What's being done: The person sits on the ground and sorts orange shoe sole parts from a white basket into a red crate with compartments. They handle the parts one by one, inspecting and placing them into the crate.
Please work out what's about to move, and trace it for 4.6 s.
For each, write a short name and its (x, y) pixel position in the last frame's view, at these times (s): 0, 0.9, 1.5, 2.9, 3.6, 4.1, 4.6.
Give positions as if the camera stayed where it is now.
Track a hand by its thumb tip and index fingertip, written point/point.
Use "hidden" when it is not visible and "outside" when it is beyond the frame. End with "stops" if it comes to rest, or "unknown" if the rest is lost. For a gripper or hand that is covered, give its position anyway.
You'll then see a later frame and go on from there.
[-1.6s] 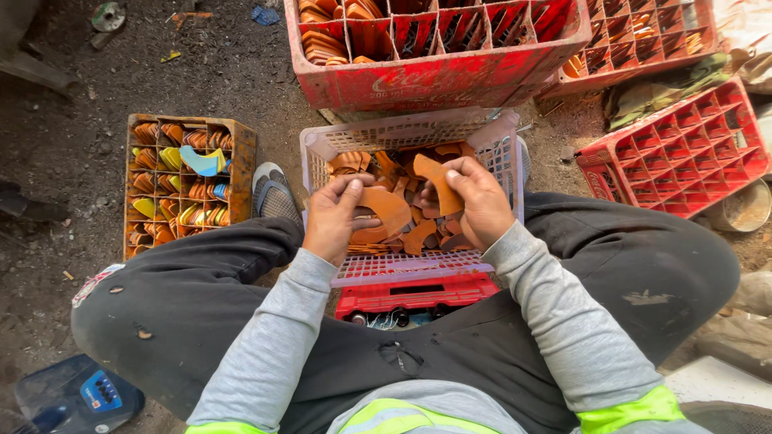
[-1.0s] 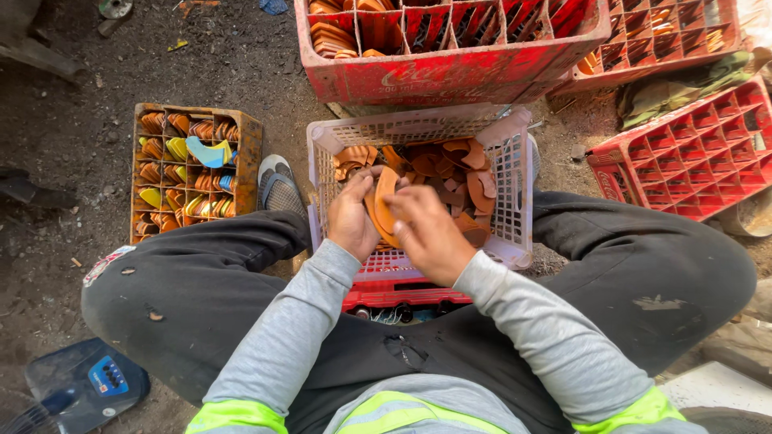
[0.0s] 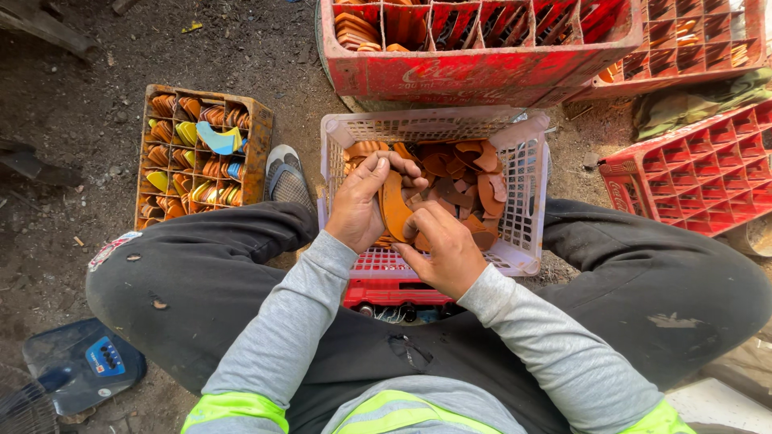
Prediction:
curved orange sole piece: (390, 210) (404, 195) (426, 205) hidden hidden hidden hidden
curved orange sole piece: (396, 205) (410, 192) (429, 203) hidden hidden hidden hidden
left hand: (381, 159)/(398, 164) (392, 168)/(413, 151) (419, 188)/(428, 179) (409, 196)/(408, 197) (379, 204)/(377, 186) (438, 228)/(431, 199) (364, 156)/(354, 145)
right hand: (399, 248)/(413, 232) (403, 235)/(423, 216) (422, 234)/(437, 214) (455, 243)/(457, 226) (466, 247)/(464, 233) (474, 242)/(468, 229) (465, 242)/(468, 233)

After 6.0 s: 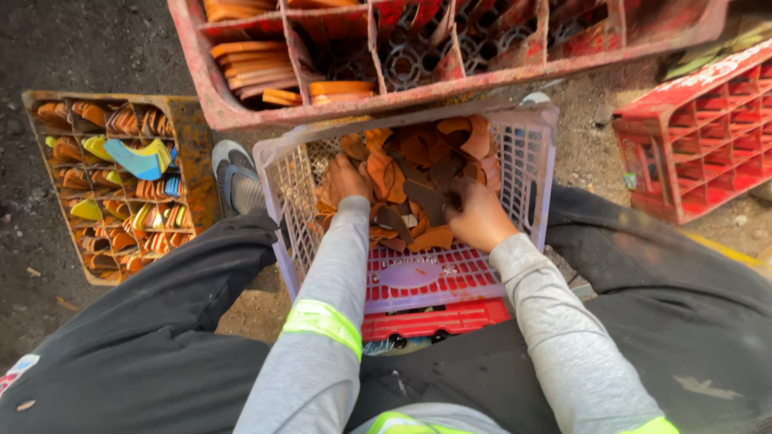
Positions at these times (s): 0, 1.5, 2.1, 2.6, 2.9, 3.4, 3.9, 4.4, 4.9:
curved brown-backed sole piece: (426, 199) (432, 187) (427, 173) (437, 176) (436, 177) (427, 183) (425, 181) (410, 206) (429, 190)
curved brown sole piece: hidden hidden hidden (324, 199) (368, 220) (392, 226) (392, 226) (392, 226) hidden
small stack of orange sole pieces: hidden hidden hidden hidden hidden hidden hidden (393, 178) (379, 207)
left hand: (366, 160)/(348, 155) (385, 175)/(362, 164) (367, 188)/(359, 167) (322, 208)/(325, 196) (354, 226)/(359, 210) (357, 164)/(325, 146) (351, 172)/(344, 150) (373, 181)/(381, 169) (391, 213)/(388, 207)
right hand: (448, 204)/(446, 190) (449, 198)/(448, 184) (447, 181)/(445, 168) (451, 186)/(450, 175) (448, 184)/(449, 176) (442, 189)/(440, 177) (444, 183)/(444, 173) (428, 209)/(429, 202) (446, 193)/(450, 185)

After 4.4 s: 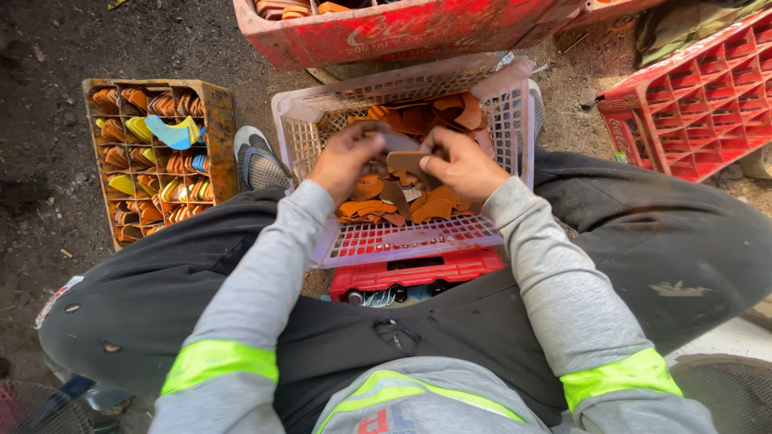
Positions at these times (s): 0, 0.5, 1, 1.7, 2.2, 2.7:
curved brown-backed sole piece: (409, 164) (426, 149) (416, 149) (428, 110) (431, 129) (391, 156)
small stack of orange sole pieces: (393, 142) (383, 181) (368, 151) (348, 179) (354, 173) (350, 172)
left hand: (375, 143)/(383, 135) (394, 186)/(391, 181) (370, 162)/(357, 140) (337, 152)/(380, 153) (342, 140)/(364, 133) (341, 139)/(354, 131)
right hand: (424, 163)/(426, 159) (440, 148)/(444, 144) (425, 141)/(420, 143) (437, 130)/(450, 109) (437, 142)/(443, 138) (382, 187)/(413, 186)

